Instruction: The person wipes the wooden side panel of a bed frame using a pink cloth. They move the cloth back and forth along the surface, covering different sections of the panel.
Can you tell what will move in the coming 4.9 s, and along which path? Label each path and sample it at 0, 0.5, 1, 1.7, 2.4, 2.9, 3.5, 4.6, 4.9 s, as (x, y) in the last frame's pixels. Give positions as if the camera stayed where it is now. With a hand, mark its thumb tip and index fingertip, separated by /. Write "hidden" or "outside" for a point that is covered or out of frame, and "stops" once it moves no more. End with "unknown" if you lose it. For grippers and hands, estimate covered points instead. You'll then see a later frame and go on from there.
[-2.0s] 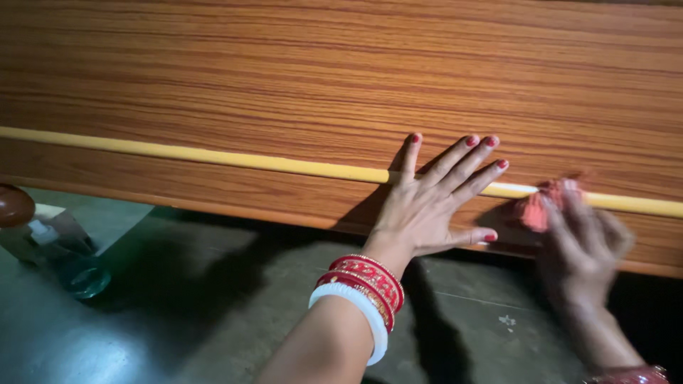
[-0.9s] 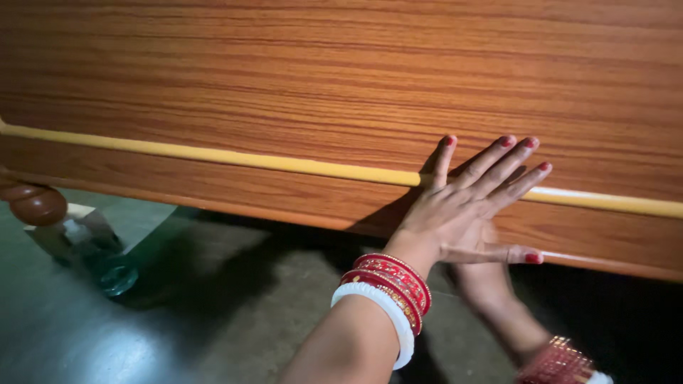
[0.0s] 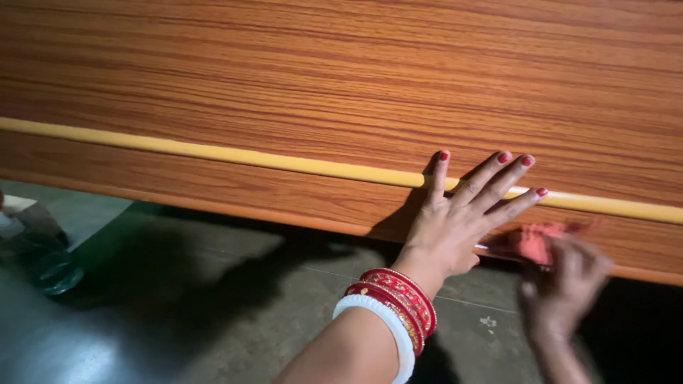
pink cloth: (542, 242) (624, 258) (585, 238) (659, 225) outside outside outside (636, 270) outside
left hand: (471, 236)/(545, 191) (496, 266)/(571, 188) (493, 265)/(565, 189) (493, 268)/(562, 190) (552, 247)/(622, 186) (540, 274)/(603, 195) (541, 266)/(608, 184) (543, 261)/(614, 187) (533, 239)/(616, 191)
right hand: (540, 272)/(553, 245) (614, 277)/(629, 259) (577, 262)/(595, 236) outside outside outside outside (624, 294)/(661, 281) outside

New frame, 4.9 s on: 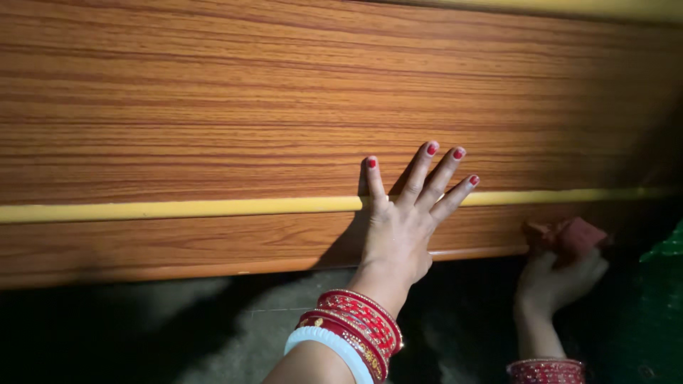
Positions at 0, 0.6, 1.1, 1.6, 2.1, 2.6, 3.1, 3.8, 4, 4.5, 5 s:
pink cloth: (569, 237) (542, 182) (643, 182) (659, 183) (594, 199) (572, 196) (464, 221) (486, 213) (549, 211) (501, 217) (551, 217)
left hand: (419, 229)/(476, 175) (431, 250)/(475, 175) (429, 253)/(471, 175) (435, 257)/(476, 174) (402, 232)/(436, 167) (397, 245)/(430, 159) (424, 243)/(425, 154) (422, 244)/(424, 154) (423, 242)/(425, 153) (421, 243)/(424, 153) (423, 231)/(420, 144)
right hand: (543, 249)/(556, 234) (541, 213)/(543, 196) (620, 183)/(619, 177) (626, 189)/(636, 173) (566, 219)/(564, 205) (555, 211)/(567, 198) (457, 256)/(464, 227) (452, 235)/(489, 212) (520, 230)/(545, 211) (474, 234)/(514, 218) (511, 222)/(544, 213)

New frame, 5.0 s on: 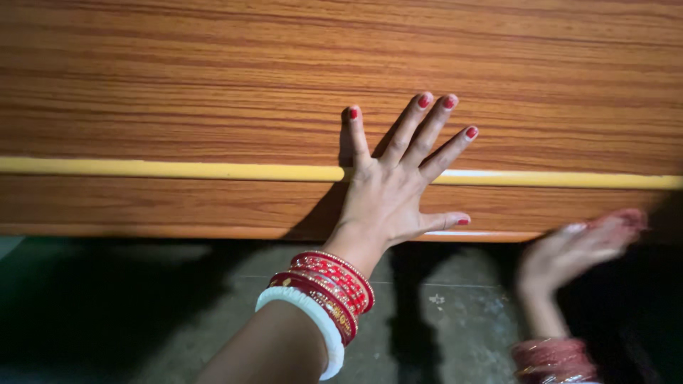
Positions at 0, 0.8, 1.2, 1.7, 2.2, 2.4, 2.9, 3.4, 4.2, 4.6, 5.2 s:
pink cloth: (623, 223) (610, 219) outside (660, 193) (620, 169) outside (682, 168) (659, 75) outside outside outside
left hand: (469, 223)/(476, 128) (471, 227)/(481, 132) (469, 229)/(482, 135) (463, 231)/(478, 143) (516, 224)/(557, 156) (512, 221)/(555, 155) (512, 199)/(555, 157) (524, 205)/(562, 153) (515, 208)/(551, 157) (563, 168)/(609, 100) (617, 79)/outside
right hand: (572, 225)/(615, 218) (577, 230)/(624, 217) (646, 206)/outside outside (586, 196)/(625, 164) (682, 190)/outside (637, 195)/outside (635, 128)/outside outside outside outside

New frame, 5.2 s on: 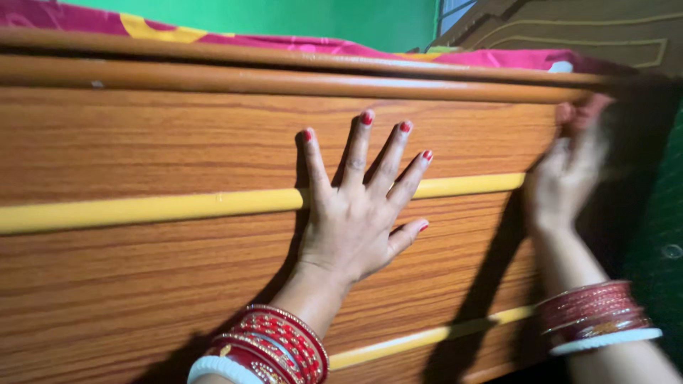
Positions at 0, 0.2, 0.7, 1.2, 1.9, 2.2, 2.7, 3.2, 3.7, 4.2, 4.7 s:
pink cloth: (582, 113) (512, 92) (589, 58) (604, 58) (645, 58) (505, 54) (619, 55) (490, 56) (534, 57) (612, 57) (424, 55)
left hand: (427, 224)/(429, 152) (425, 219)/(430, 147) (428, 216)/(434, 142) (399, 111)/(371, 9) (464, 97)/(356, 52) (467, 118)/(354, 49) (466, 103)/(353, 50) (439, 72)/(362, 45) (440, 65)/(361, 51) (452, 77)/(356, 47) (477, 78)/(372, 20)
right hand: (560, 134)/(583, 94) (485, 138)/(521, 83) (581, 84)/(621, 30) (624, 61)/(588, 54) (674, 49)/(649, 55) (540, 62)/(528, 53) (639, 57)/(616, 54) (530, 63)/(526, 63) (560, 64)/(554, 56) (640, 61)/(622, 63) (464, 74)/(473, 59)

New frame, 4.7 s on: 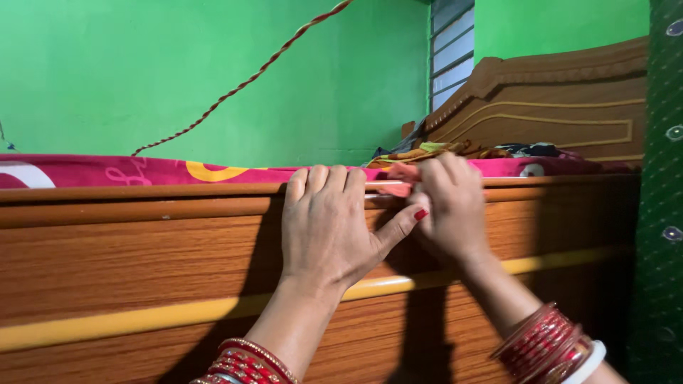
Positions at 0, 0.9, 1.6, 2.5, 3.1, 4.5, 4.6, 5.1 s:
pink cloth: (400, 180) (460, 175) (405, 180) (473, 200) (415, 245) (431, 282) (441, 297) (441, 298)
left hand: (427, 213)/(360, 172) (420, 210)/(355, 182) (420, 214)/(357, 179) (423, 228)/(359, 174) (396, 278)/(384, 207) (403, 282)/(388, 207) (401, 281)/(387, 208) (408, 292)/(388, 216)
right hand: (430, 193)/(434, 182) (481, 185)/(477, 179) (426, 183)/(432, 185) (473, 239)/(481, 191) (436, 277)/(434, 242) (429, 310)/(440, 274) (439, 316)/(446, 279) (428, 335)/(434, 294)

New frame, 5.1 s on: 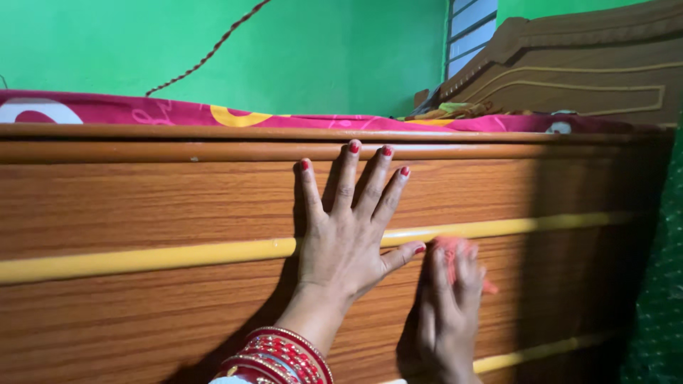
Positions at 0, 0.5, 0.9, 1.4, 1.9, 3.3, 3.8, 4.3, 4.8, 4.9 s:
pink cloth: (454, 259) (499, 257) (492, 299) (484, 348) (425, 371) (527, 338) (535, 382) (497, 349) (472, 310) (421, 312)
left hand: (422, 252)/(404, 174) (402, 313)/(395, 247) (401, 307)/(386, 246) (397, 307)/(384, 250) (396, 309)/(385, 252) outside/(404, 329) outside/(403, 330) outside/(403, 329) (381, 377)/(374, 312) (374, 365)/(366, 302)
right hand: (438, 295)/(447, 255) (468, 287)/(491, 256) (483, 327)/(498, 296) (472, 376)/(476, 338) outside/(430, 361) (519, 346)/(531, 325) outside/(522, 374) (477, 365)/(494, 343) (456, 326)/(470, 302) (405, 340)/(422, 309)

